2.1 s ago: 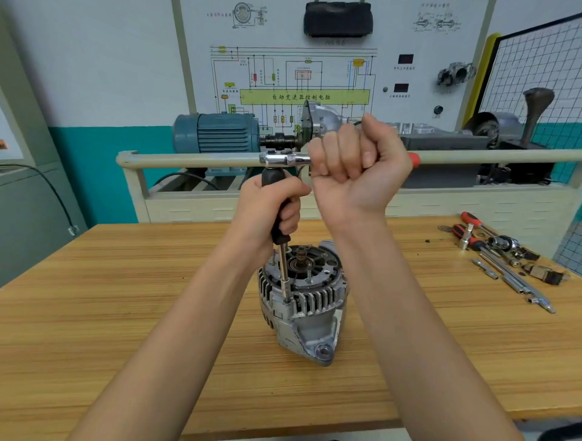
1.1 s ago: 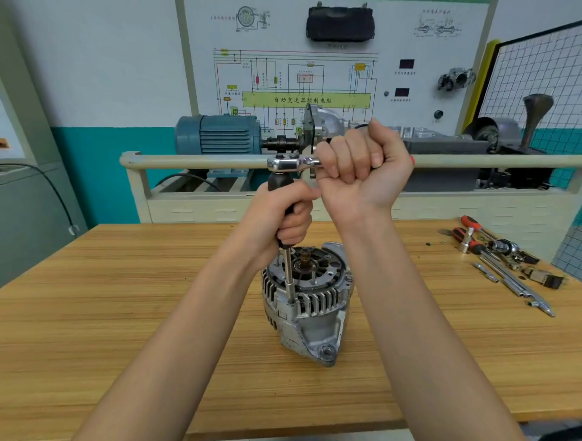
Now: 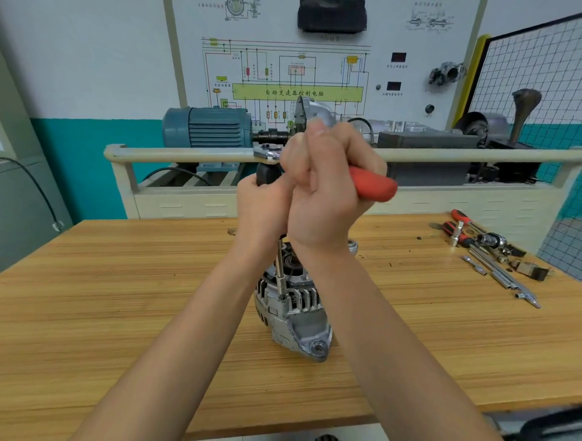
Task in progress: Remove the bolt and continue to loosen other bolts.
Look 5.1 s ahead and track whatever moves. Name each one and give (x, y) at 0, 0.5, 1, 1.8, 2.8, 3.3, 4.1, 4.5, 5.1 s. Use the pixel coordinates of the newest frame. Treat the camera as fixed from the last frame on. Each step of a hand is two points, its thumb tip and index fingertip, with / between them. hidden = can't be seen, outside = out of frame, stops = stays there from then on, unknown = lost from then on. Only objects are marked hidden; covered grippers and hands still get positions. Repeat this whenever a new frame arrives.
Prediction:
left hand: (293, 182)/(282, 189) (304, 187)/(278, 194) (304, 193)/(279, 200) (308, 192)/(283, 196) (319, 200)/(286, 209) (308, 197)/(280, 204) (309, 193)/(281, 209) (298, 179)/(291, 192) (298, 189)/(279, 199)
right hand: (296, 121)/(317, 170) (343, 113)/(355, 165) (338, 114)/(357, 159) (351, 112)/(371, 165) (364, 119)/(380, 164) (350, 108)/(372, 160) (349, 110)/(368, 156) (310, 127)/(326, 175) (343, 111)/(361, 161)

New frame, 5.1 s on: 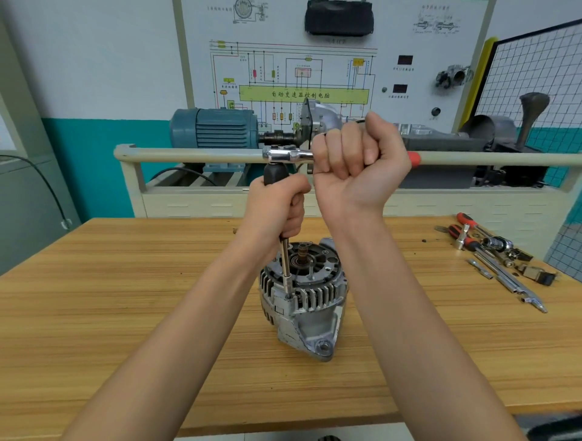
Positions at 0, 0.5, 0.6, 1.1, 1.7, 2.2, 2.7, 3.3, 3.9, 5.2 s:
red-handled ratchet wrench with black socket driver: (276, 174) (278, 175) (285, 177) (280, 174) (284, 177) (282, 175) (287, 179) (282, 174) (282, 177) (277, 169)
left hand: (306, 190)/(288, 199) (318, 193)/(291, 206) (323, 197)/(297, 209) (316, 192)/(291, 201) (309, 187)/(289, 199) (310, 188)/(291, 197) (324, 195)/(297, 205) (315, 191)/(294, 196) (310, 188)/(290, 195) (312, 190)/(284, 204)
right hand: (352, 114)/(370, 162) (354, 115)/(371, 157) (358, 118)/(373, 158) (351, 111)/(372, 163) (345, 122)/(363, 175) (360, 116)/(380, 169) (370, 119)/(386, 160) (355, 108)/(377, 161) (333, 123)/(348, 176) (382, 100)/(372, 128)

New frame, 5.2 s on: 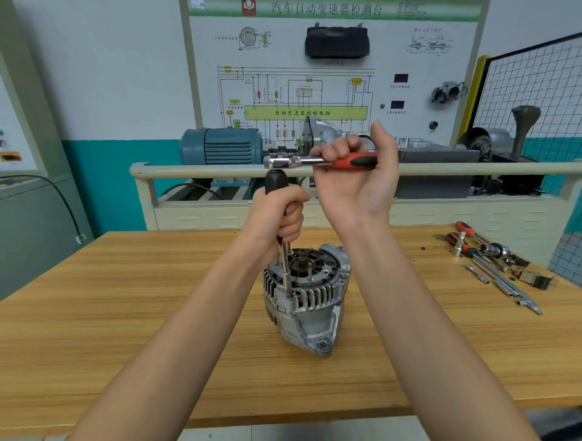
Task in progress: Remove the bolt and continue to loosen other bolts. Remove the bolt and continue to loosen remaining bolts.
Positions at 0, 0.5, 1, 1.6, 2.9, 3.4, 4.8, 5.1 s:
red-handled ratchet wrench with black socket driver: (276, 181) (226, 217) (250, 251) (258, 241) (305, 199) (288, 230) (279, 238) (280, 245)
long dark bolt: hidden (289, 293) (294, 280) (302, 260) (382, 297) (372, 291) stops
left hand: (308, 199)/(283, 211) (264, 232)/(244, 236) (288, 254)/(261, 268) (295, 248)/(269, 258) (324, 219)/(313, 218) (316, 250)/(293, 252) (309, 262)/(290, 256) (311, 261)/(287, 246)
right hand: (362, 122)/(354, 146) (278, 269)/(286, 267) (277, 289)/(280, 285) (306, 250)/(308, 244) (385, 287)/(387, 286) (331, 238)/(319, 243) (346, 236)/(329, 251) (355, 225)/(328, 238)

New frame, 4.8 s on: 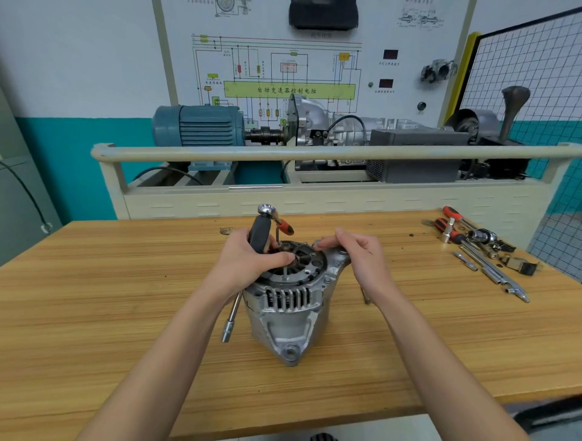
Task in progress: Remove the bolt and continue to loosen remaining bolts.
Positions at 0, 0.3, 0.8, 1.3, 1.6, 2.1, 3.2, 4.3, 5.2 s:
red-handled ratchet wrench with black socket driver: (260, 232) (262, 239) (245, 239) (225, 234) (204, 187) (232, 184) (251, 193) (248, 185) (233, 186)
silver alternator: (291, 300) (294, 297) (287, 299) (274, 304) (274, 305) (277, 305) (276, 308) (273, 309) (270, 310)
left hand: (294, 257)/(273, 252) (297, 257)/(270, 241) (278, 268)/(268, 239) (265, 255)/(248, 249) (237, 180)/(229, 207) (264, 180)/(248, 209) (287, 201)/(262, 232) (281, 180)/(252, 197) (275, 190)/(245, 200)
right hand: (335, 227)/(317, 244) (345, 215)/(315, 230) (338, 216)/(315, 236) (298, 228)/(288, 240) (268, 256)/(271, 244) (262, 267)/(268, 244) (261, 266)/(264, 251) (260, 263)/(268, 238) (333, 122)/(345, 187)

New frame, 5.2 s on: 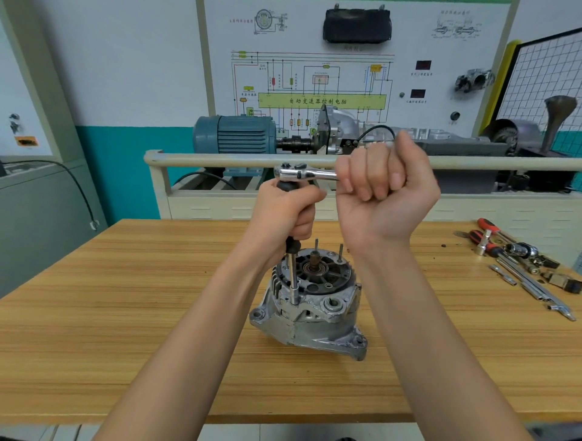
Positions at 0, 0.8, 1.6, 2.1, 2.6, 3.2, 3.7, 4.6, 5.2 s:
red-handled ratchet wrench with black socket driver: (289, 188) (296, 190) (301, 187) (297, 189) (299, 185) (296, 188) stops
left hand: (322, 194)/(297, 202) (321, 208)/(303, 214) (332, 203)/(304, 211) (323, 200)/(304, 207) (335, 196)/(306, 208) (329, 198)/(307, 204) (333, 197)/(304, 214) (324, 189)/(301, 206) (331, 195)/(306, 208)
right hand: (384, 134)/(396, 191) (395, 140)/(405, 187) (372, 142)/(390, 173) (391, 151)/(401, 209) (375, 138)/(391, 172) (399, 139)/(410, 192) (389, 138)/(405, 177) (379, 135)/(393, 170) (378, 133)/(392, 172)

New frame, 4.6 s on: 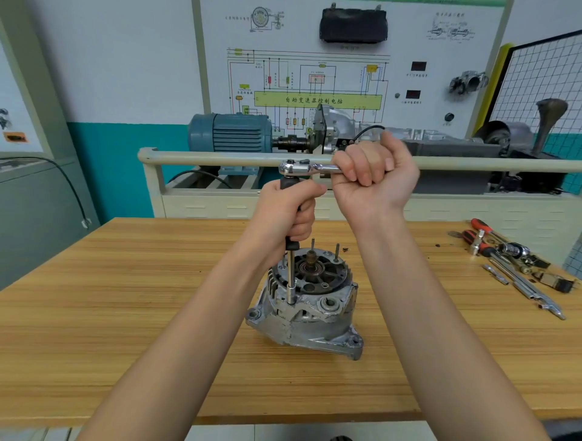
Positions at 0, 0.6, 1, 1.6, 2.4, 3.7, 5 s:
left hand: (321, 189)/(298, 205) (329, 195)/(303, 208) (317, 189)/(298, 193) (334, 191)/(301, 204) (341, 201)/(313, 212) (319, 191)/(302, 196) (333, 193)/(308, 204)
right hand: (376, 135)/(391, 170) (375, 133)/(389, 172) (382, 136)/(390, 182) (378, 135)/(394, 172) (375, 139)/(393, 174) (379, 137)/(382, 185) (382, 136)/(395, 173)

